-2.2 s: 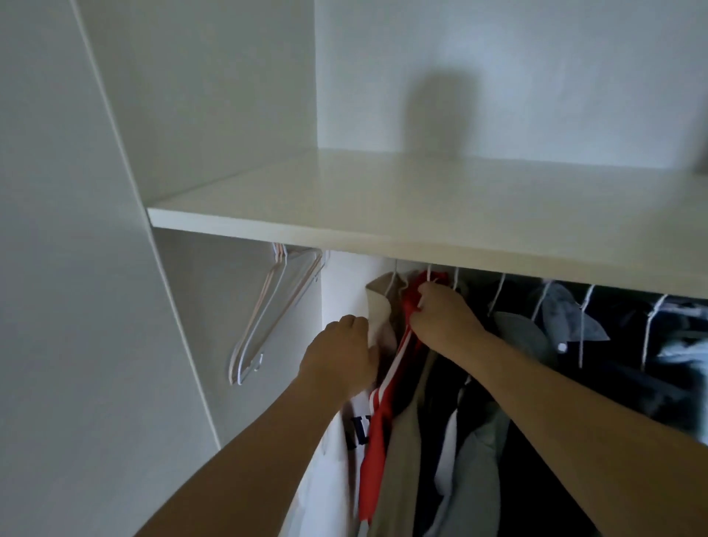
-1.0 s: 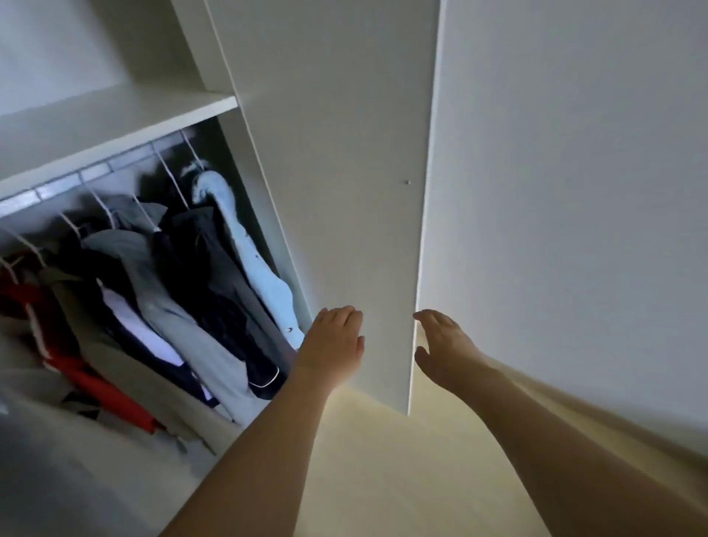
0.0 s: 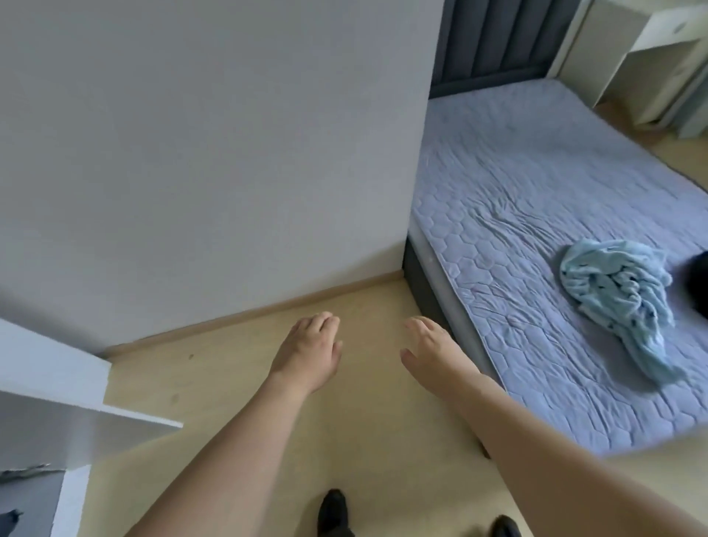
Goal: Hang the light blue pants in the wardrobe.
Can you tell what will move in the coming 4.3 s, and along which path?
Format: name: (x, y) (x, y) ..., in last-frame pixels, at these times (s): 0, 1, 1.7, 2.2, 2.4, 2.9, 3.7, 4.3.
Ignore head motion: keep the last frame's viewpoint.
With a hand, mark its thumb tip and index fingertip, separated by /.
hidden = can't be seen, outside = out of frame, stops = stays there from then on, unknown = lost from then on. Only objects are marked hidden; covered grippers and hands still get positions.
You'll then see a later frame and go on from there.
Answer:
light blue fleece pants: (619, 293) (619, 293) (619, 293) (620, 290) (635, 289) (673, 284) outside outside
left hand: (337, 346)/(331, 333) outside/(689, 308) outside (682, 301)/(665, 296) (694, 302)/(690, 306) outside outside outside
right hand: (404, 345)/(405, 318) outside outside outside/(697, 266) (695, 283)/(678, 267) outside outside outside

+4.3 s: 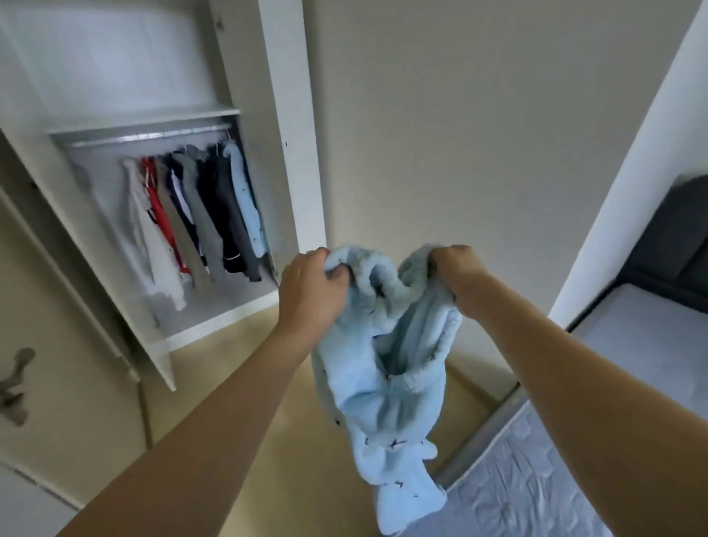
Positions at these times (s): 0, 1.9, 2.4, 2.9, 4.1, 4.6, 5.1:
light blue fleece pants: (385, 371) (201, 189) (173, 181) (167, 185) (163, 192) (187, 196) (204, 191)
white wire hanger: hidden hidden hidden (83, 159) (93, 157) (116, 139) (160, 112)
right hand: (439, 266)/(426, 271) (185, 121)/(188, 132) (145, 122)/(147, 128) (129, 144)/(135, 150) (139, 148)/(142, 150) (168, 146)/(171, 152) (193, 135)/(191, 140)

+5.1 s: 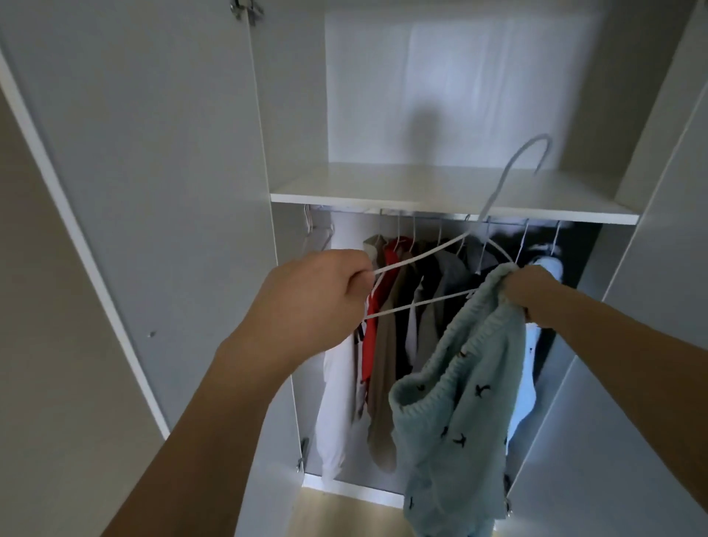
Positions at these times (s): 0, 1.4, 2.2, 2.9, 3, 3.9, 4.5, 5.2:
light blue fleece pants: (462, 410) (528, 392) (558, 378) (586, 378) (576, 382) (576, 381) (536, 382) (471, 367)
white wire hanger: (454, 264) (513, 248) (501, 233) (584, 207) (594, 231) (621, 236) (590, 224) (501, 220)
left hand: (364, 263)/(366, 287) (393, 233)/(396, 264) (424, 238)/(429, 204) (436, 342)/(435, 333) (400, 315)/(395, 314) (387, 251)/(388, 240) (486, 210)/(461, 217) (407, 205)/(391, 232)
right hand: (509, 291)/(498, 298) (561, 243)/(560, 252) (531, 179)/(526, 196) (654, 156)/(640, 183) (659, 185)/(666, 216) (671, 200)/(669, 233) (623, 225)/(610, 230) (631, 289)/(613, 294)

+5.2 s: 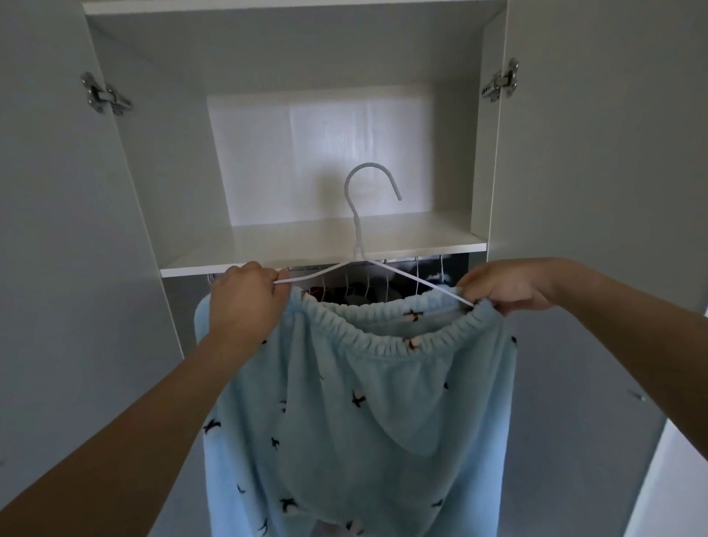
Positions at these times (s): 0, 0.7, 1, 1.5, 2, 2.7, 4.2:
light blue fleece pants: (360, 410) (368, 398) (363, 417) (356, 434) (342, 451) outside (149, 503)
white wire hanger: (361, 271) (341, 246) (359, 274) (378, 292) (335, 304) (221, 392) (161, 349)
left hand: (280, 270)/(271, 297) (272, 260)/(266, 292) (281, 278)/(277, 308) (310, 315)/(300, 309) (252, 355)/(241, 364) (154, 469)/(135, 507) (131, 408)/(125, 420)
right hand: (465, 311)/(454, 318) (460, 266)/(464, 267) (457, 296)/(464, 292) (358, 264)/(365, 290) (316, 276)/(329, 300) (185, 362)/(224, 387) (158, 343)/(160, 351)

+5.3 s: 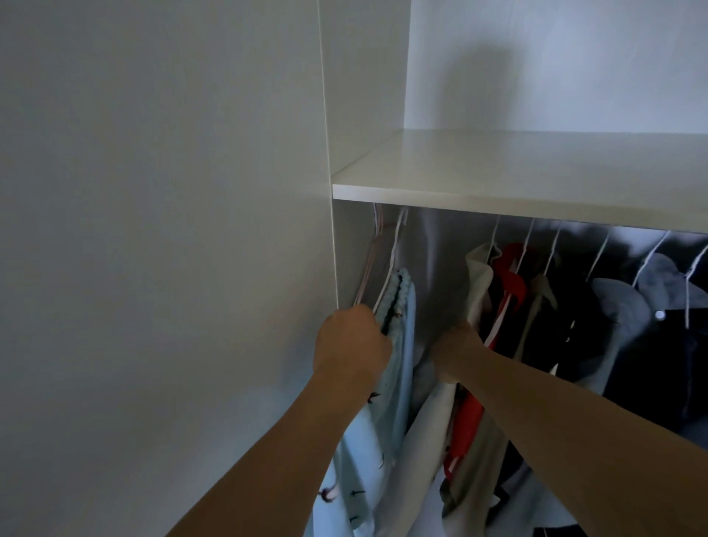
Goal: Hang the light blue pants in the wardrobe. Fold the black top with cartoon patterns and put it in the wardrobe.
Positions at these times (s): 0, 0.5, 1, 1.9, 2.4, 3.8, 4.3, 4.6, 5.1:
light blue fleece pants: (371, 426) (395, 412) (420, 377) (427, 355) (422, 367) (528, 511) (528, 511) hidden hidden
white wire hanger: (388, 277) (415, 262) (444, 248) (455, 247) (456, 254) (590, 322) hidden hidden hidden
left hand: (367, 325)/(367, 340) (402, 296)/(404, 305) (429, 276)/(433, 283) (439, 275)/(439, 284) (441, 275)/(437, 283) outside outside unknown
right hand: (443, 356)/(441, 342) (444, 325)/(447, 331) (453, 245)/(446, 255) (459, 244)/(455, 239) (460, 248)/(460, 244) outside unknown

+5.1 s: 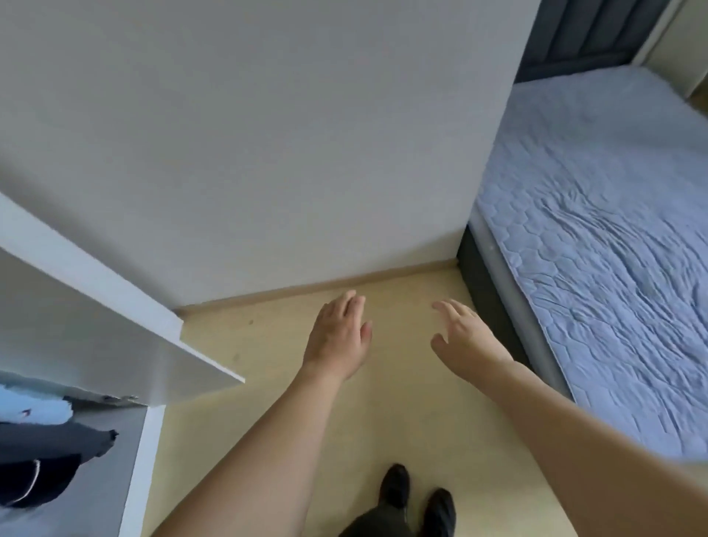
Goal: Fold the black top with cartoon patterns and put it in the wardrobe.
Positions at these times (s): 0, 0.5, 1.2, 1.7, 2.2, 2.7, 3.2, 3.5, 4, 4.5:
left hand: (366, 319)/(358, 295) (604, 322)/(591, 290) outside outside outside outside outside outside outside outside
right hand: (438, 334)/(433, 301) (702, 364)/(693, 329) outside outside outside outside outside outside outside outside

